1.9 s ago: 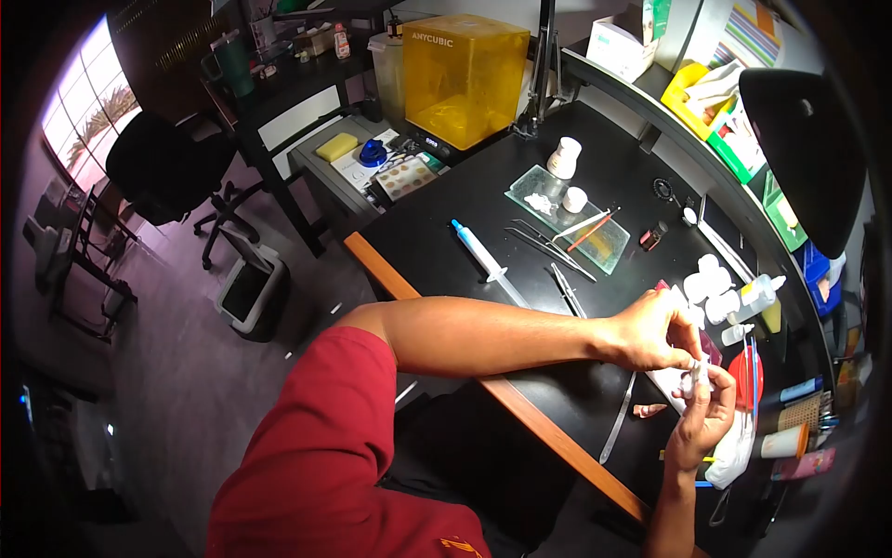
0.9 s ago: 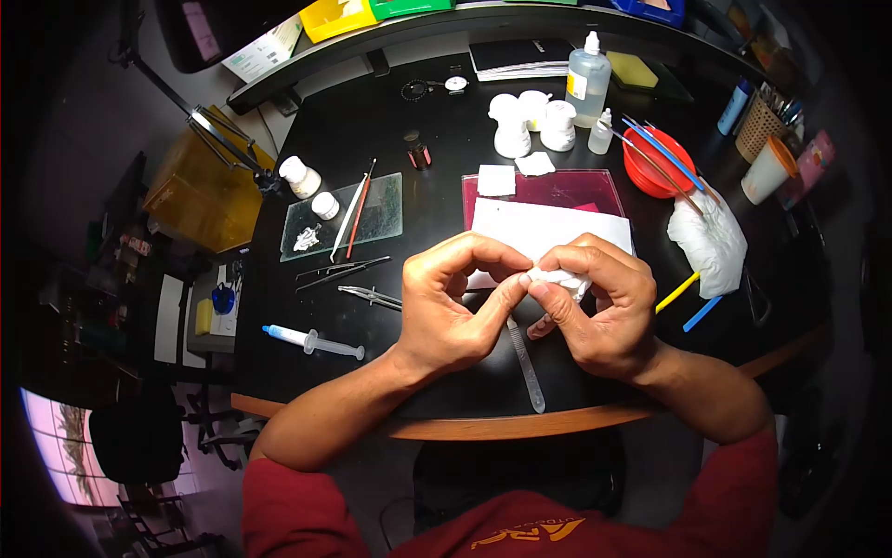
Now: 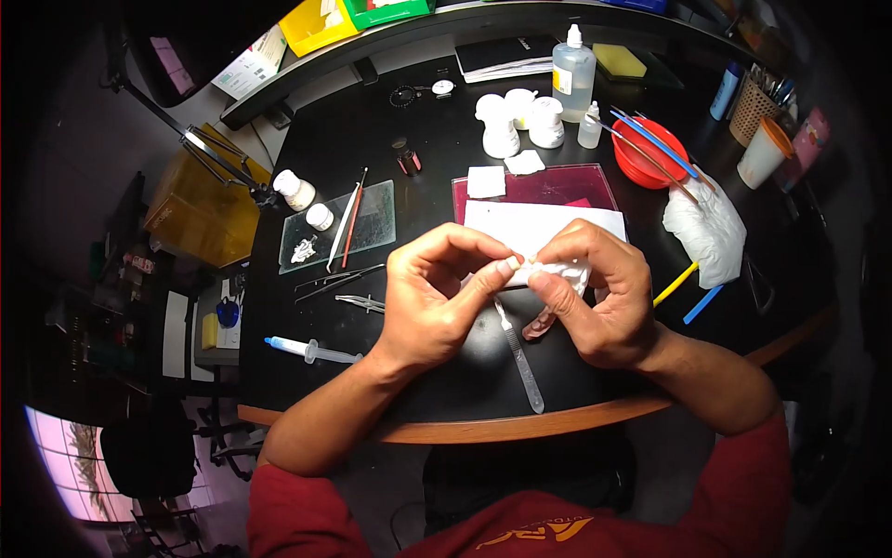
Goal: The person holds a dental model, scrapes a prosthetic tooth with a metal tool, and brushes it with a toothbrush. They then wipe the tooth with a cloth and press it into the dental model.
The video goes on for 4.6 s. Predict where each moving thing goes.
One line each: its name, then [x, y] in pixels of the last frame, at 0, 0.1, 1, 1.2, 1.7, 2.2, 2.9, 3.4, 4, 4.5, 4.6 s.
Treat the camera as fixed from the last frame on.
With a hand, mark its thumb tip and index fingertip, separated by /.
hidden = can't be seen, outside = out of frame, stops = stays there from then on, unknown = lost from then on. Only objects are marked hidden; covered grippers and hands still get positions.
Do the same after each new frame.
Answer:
small prosthetic tooth crown: [527, 262] [517, 259] [523, 271] [522, 273] [515, 266] [508, 252] [511, 251] [527, 270] stops
small crumpled white tissue cloth: [560, 275] [565, 266] [568, 290] [569, 290] [552, 289] [570, 264] [569, 263] [572, 278] [562, 274] [553, 307] [552, 310]
left hand: [509, 269]/[506, 254] [506, 267]/[500, 242] [503, 275]/[507, 239] [504, 276]/[514, 246] [505, 274]/[513, 258] [500, 263]/[508, 243] [500, 263]/[509, 247] [523, 288]/[524, 266] [520, 283]/[520, 266] stops
right hand: [537, 282]/[546, 269] [542, 272]/[549, 257] [544, 292]/[541, 275] [545, 288]/[542, 272] [534, 290]/[532, 278] [554, 264]/[546, 248] [546, 262]/[547, 249] [538, 270]/[544, 264] [537, 272]/[536, 259] [534, 269]/[516, 273] [534, 270]/[516, 276]

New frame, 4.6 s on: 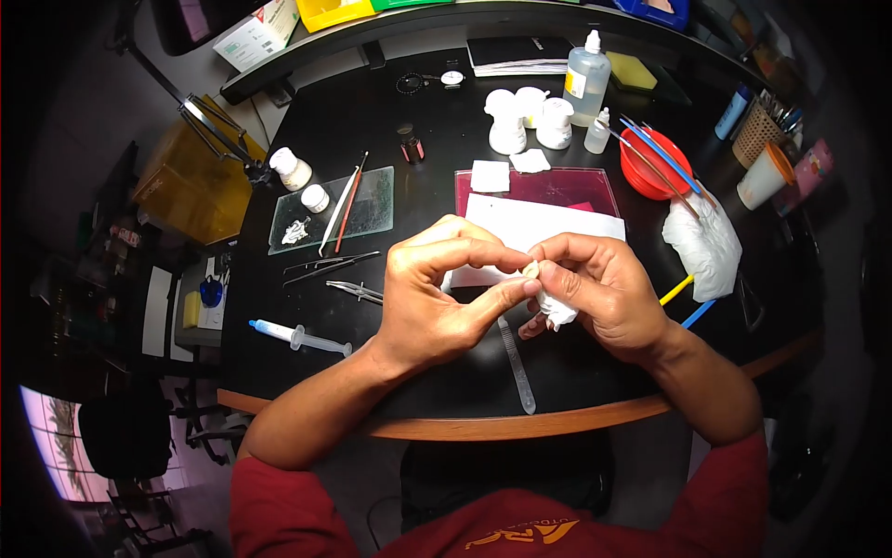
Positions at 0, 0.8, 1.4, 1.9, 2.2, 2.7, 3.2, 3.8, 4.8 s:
small crumpled white tissue cloth: [556, 311] [557, 314] [564, 307] [565, 309] [564, 312] [565, 312] [563, 293] [571, 268] [546, 312]
right hand: [541, 269]/[522, 274] [541, 271]/[516, 281] [548, 272]/[517, 276] [545, 276]/[520, 274] [544, 275]/[524, 269] [539, 275]/[524, 270] [549, 268]/[536, 268] [544, 266]/[538, 254] [542, 272]/[537, 256]

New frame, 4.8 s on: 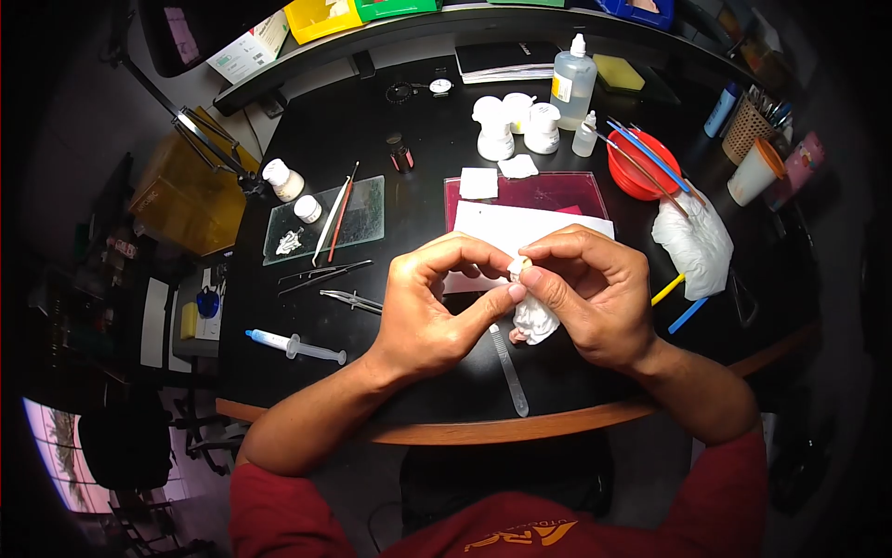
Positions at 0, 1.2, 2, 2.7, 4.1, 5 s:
small prosthetic tooth crown: [523, 264] [540, 244] [535, 264] [517, 274] hidden hidden
small crumpled white tissue cloth: [534, 315] [500, 268] [504, 251] [504, 267] [529, 261] [515, 284]
left hand: [515, 286]/[513, 271] [489, 245]/[477, 235] [497, 258]/[479, 232] [507, 279]/[495, 246] [506, 286]/[507, 250] [510, 288]/[508, 251]
right hand: [528, 276]/[523, 261] [538, 259]/[535, 236] [538, 270]/[542, 238] [525, 281]/[517, 268] [522, 275]/[510, 278] [520, 284]/[522, 281]

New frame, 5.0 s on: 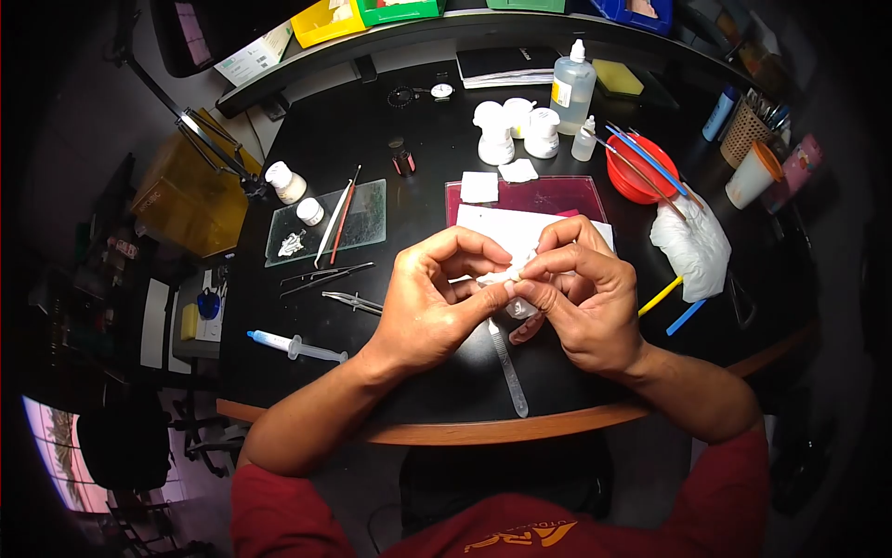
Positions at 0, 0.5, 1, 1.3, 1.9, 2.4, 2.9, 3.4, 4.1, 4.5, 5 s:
small prosthetic tooth crown: hidden [515, 273] [505, 254] [497, 244] [507, 258] [511, 263] [514, 271] [508, 261] [509, 265] [511, 269] [510, 283]
small crumpled white tissue cloth: [516, 286] [519, 294] [520, 285] [529, 269] [548, 272] [552, 282] [555, 281] [563, 263] [552, 275] [555, 280] [554, 288]
left hand: [511, 290]/[509, 253] [516, 289]/[520, 267] [496, 256]/[510, 251] [489, 245]/[505, 241] [503, 272]/[508, 248] [507, 271]/[519, 253] [498, 271]/[521, 259] [496, 266]/[515, 244] [506, 272]/[518, 249] [501, 270]/[501, 237] [494, 280]/[504, 247]
right hand: [521, 286]/[522, 282] [521, 287]/[529, 274] [512, 301]/[522, 269] [525, 280]/[534, 261] [538, 270]/[537, 259] [538, 278]/[535, 267] [538, 270]/[534, 259] [543, 262]/[543, 256] [533, 272]/[533, 261] [530, 282]/[529, 266] [530, 287]/[530, 270]

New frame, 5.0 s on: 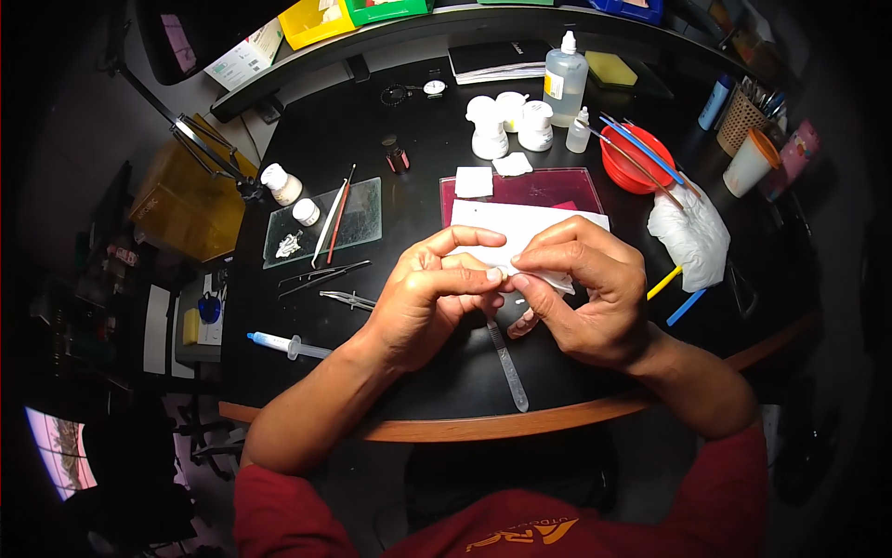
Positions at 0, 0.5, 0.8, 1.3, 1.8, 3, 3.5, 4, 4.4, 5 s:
small crumpled white tissue cloth: [549, 280] [561, 295] [556, 283] [554, 269] [554, 274] [556, 287] [567, 291] [574, 277] [584, 258] [577, 282]
left hand: [488, 274]/[498, 240] [506, 271]/[488, 219] [505, 274]/[492, 222] [498, 265]/[485, 217] [502, 271]/[484, 209] [504, 269]/[475, 193] [508, 273]/[486, 200] [518, 303]/[514, 216] [518, 322]/[531, 229] [516, 303]/[509, 203]
right hand: [525, 280]/[523, 263] [533, 287]/[528, 272] [526, 280]/[524, 263] [527, 287]/[517, 269] [521, 283]/[512, 265] [538, 294]/[521, 273] [543, 285]/[534, 264] [542, 269]/[537, 246] [552, 251]/[548, 233] [548, 302]/[535, 291]

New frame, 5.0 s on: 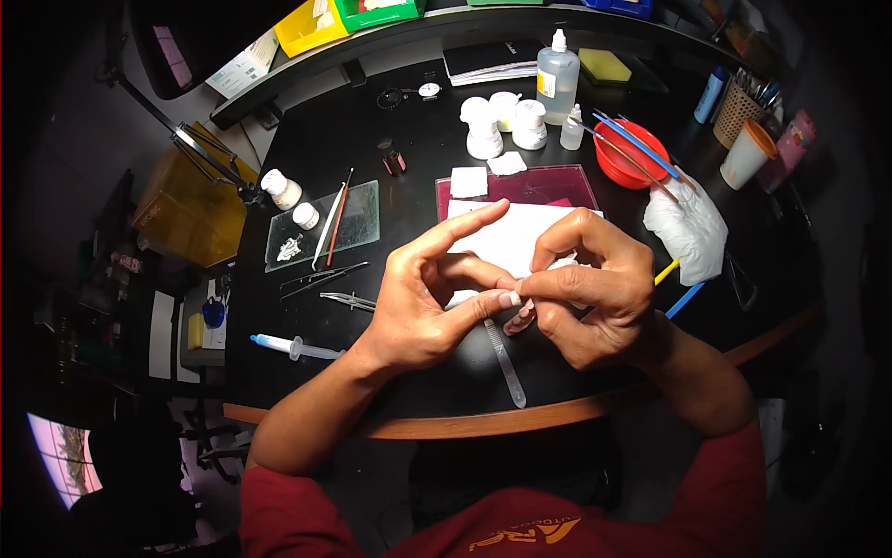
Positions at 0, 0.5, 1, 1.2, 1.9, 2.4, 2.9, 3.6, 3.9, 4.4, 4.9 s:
small prosthetic tooth crown: hidden [507, 276] [512, 277] [512, 279] [510, 278] [508, 272] [499, 280] [493, 253] [490, 243] [499, 256] [507, 265]
small crumpled white tissue cloth: [567, 276] [564, 284] [567, 287] [568, 291] [566, 293] [557, 292] [555, 283] [558, 267] [542, 289] stops
left hand: [509, 298]/[499, 201] [500, 280]/[490, 204] [501, 284]/[498, 213] [502, 286]/[498, 213] [500, 279]/[494, 221] [497, 278]/[490, 228] [489, 285]/[483, 241] [470, 253]/[474, 219] [480, 252]/[485, 219] [489, 265]/[492, 225] [496, 275]/[499, 245]
right hand: [540, 297]/[526, 286] [541, 290]/[516, 270] [543, 285]/[524, 267] [544, 281]/[523, 268] [543, 294]/[526, 279] [525, 287]/[525, 272] [518, 284]/[511, 273] [528, 263]/[524, 262] [512, 283]/[506, 276] [512, 287]/[509, 277] [513, 279]/[513, 269]

